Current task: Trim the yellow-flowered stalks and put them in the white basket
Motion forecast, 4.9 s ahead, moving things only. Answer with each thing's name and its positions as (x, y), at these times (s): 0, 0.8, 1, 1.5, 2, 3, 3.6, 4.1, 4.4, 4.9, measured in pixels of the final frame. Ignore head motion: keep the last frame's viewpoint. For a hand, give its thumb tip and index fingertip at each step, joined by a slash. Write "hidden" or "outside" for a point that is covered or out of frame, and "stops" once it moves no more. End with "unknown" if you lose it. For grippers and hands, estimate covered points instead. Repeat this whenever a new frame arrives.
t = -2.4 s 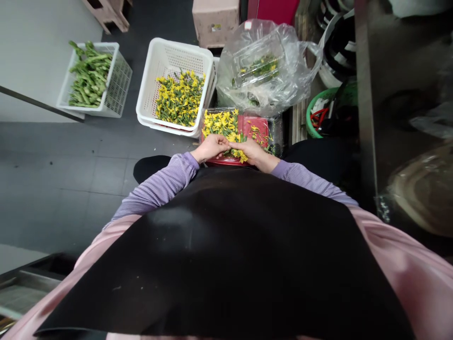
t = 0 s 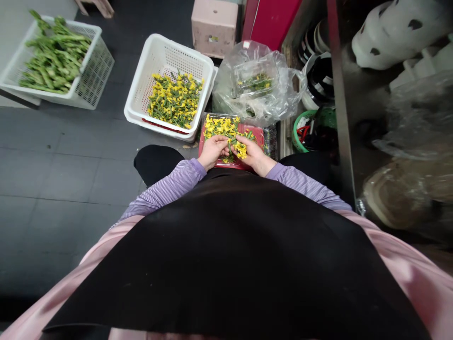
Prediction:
bunch of yellow-flowered stalks: (239, 148) (242, 144) (240, 144) (238, 148) (240, 155) (248, 153) (242, 154) (256, 149) (256, 151) (252, 156)
left hand: (232, 141)/(229, 141) (230, 143)/(227, 143) (232, 147)/(230, 146) (232, 148)/(228, 149) (225, 154)/(228, 154) (216, 153)/(218, 156) (234, 149)/(234, 150) (225, 153)/(222, 155) stops
right hand: (231, 133)/(233, 137) (231, 149)/(237, 142) (231, 151)/(235, 144) (234, 154)/(233, 146) (228, 150)/(233, 145) (241, 140)/(242, 139) (234, 145)/(237, 142) (250, 135)/(251, 136) (251, 137)/(253, 138) (244, 145)/(247, 141)

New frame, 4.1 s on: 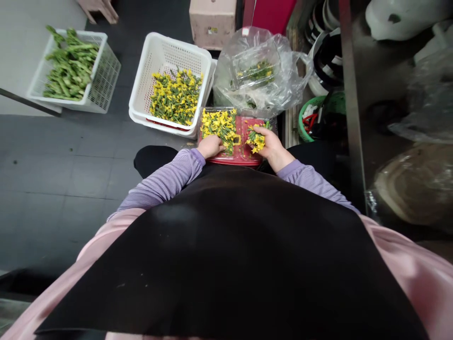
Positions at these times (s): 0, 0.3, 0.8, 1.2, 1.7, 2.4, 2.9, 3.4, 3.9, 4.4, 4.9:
bunch of yellow-flowered stalks: (256, 142) (255, 143) (251, 149) (241, 151) (260, 139) (254, 147) (240, 152) (238, 156) (242, 151) stops
left hand: (225, 147)/(222, 150) (223, 151)/(223, 150) (221, 150)/(220, 151) (226, 148)/(227, 150) (217, 146)/(215, 149) (217, 142)/(216, 143) (222, 137)/(218, 141) (231, 145)/(226, 148) (233, 144)/(223, 150) (220, 149)/(218, 151) (226, 149)/(225, 154)
right hand: (249, 127)/(250, 128) (249, 129)/(252, 130) (242, 138)/(246, 134) (230, 144)/(234, 137) (255, 124)/(255, 125) (247, 135)/(249, 134) (229, 145)/(229, 140) (225, 151)/(225, 144) (231, 143)/(232, 140) (231, 143)/(229, 143) (230, 146)/(231, 138)

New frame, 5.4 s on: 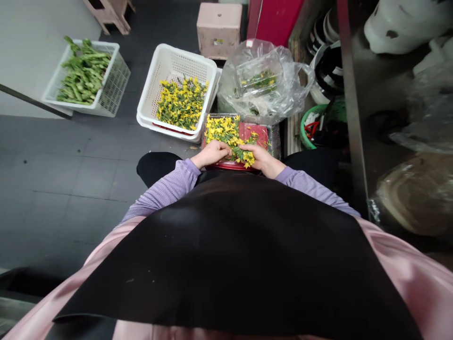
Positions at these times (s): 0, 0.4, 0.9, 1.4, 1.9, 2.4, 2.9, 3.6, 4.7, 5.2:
bunch of yellow-flowered stalks: (246, 157) (236, 139) hidden hidden hidden hidden hidden hidden hidden hidden
small bunch of yellow-flowered stalks: hidden hidden hidden hidden hidden (237, 153) (244, 154) (234, 138) (240, 139) (238, 140)
left hand: (228, 152)/(231, 157) (226, 155)/(227, 159) (220, 153)/(222, 155) (227, 148)/(223, 149) (230, 157)/(229, 154) (232, 154)/(236, 157) (229, 137)/(231, 138) (225, 136)/(221, 139) (230, 141)/(221, 145) (234, 144)/(222, 145)
right hand: (236, 148)/(234, 147) (226, 123)/(227, 123) (190, 67)/(193, 68) (257, 142)/(256, 147) (230, 153)/(235, 152) (236, 151)/(240, 150) (243, 154)/(243, 151) (229, 138)/(231, 137) (233, 141)/(237, 140) (229, 141)/(236, 141)

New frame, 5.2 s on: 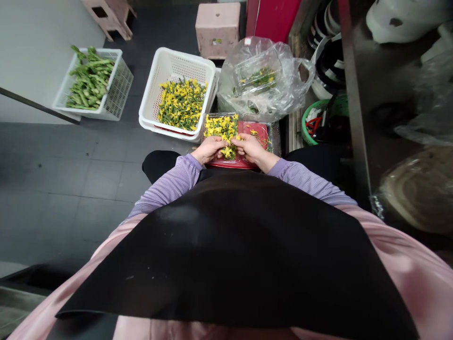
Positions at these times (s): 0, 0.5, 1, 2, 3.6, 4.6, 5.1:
small bunch of yellow-flowered stalks: (236, 139) (236, 146) (237, 146) (240, 151) (239, 152) (239, 139) (237, 139)
right hand: (228, 140)/(235, 140) (230, 142)/(234, 143) (229, 150)/(231, 148) (231, 148)/(233, 145) (230, 150)/(231, 145) (231, 139)/(235, 138) (227, 138)/(233, 141)

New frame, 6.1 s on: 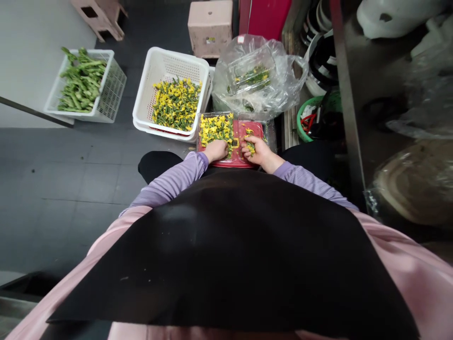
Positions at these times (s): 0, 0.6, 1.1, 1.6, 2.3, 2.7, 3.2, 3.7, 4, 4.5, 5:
small bunch of yellow-flowered stalks: (250, 147) (237, 142) (233, 144) (238, 146) (245, 150) (233, 147) (242, 152) (245, 150) (241, 152) (245, 144) (246, 151)
left hand: (226, 153)/(226, 154) (229, 139)/(220, 147) (227, 141)/(223, 148) (227, 149)/(226, 150) (223, 146)/(223, 147) (227, 147)/(225, 148) (212, 144)/(211, 150) (217, 137)/(218, 138) (218, 138)/(219, 139) (220, 149)/(222, 150) (226, 143)/(228, 145)
right hand: (240, 140)/(244, 140) (225, 145)/(231, 141) (222, 149)/(226, 143) unknown

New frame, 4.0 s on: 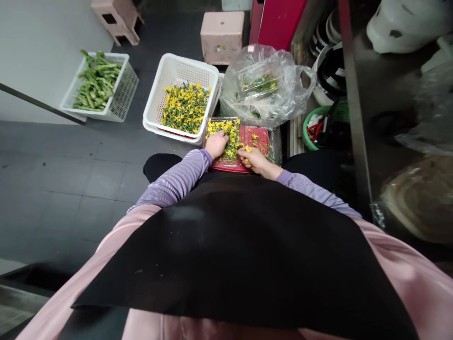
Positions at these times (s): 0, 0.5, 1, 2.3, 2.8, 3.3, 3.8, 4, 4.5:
left hand: (225, 142)/(225, 143) (225, 152)/(227, 154) (232, 147)/(234, 149) (238, 143)/(235, 146) (237, 156)/(232, 159) (227, 149)/(228, 150) (227, 148)/(226, 153) (233, 151)/(232, 153) (229, 153)/(232, 151)
right hand: (234, 152)/(240, 152) (237, 147)/(245, 148) (236, 149)/(244, 150) (247, 152)/(247, 151) (229, 151)/(235, 150) (233, 149)/(239, 150) (231, 153)/(239, 152) (232, 156)/(236, 154) (230, 162)/(238, 161)

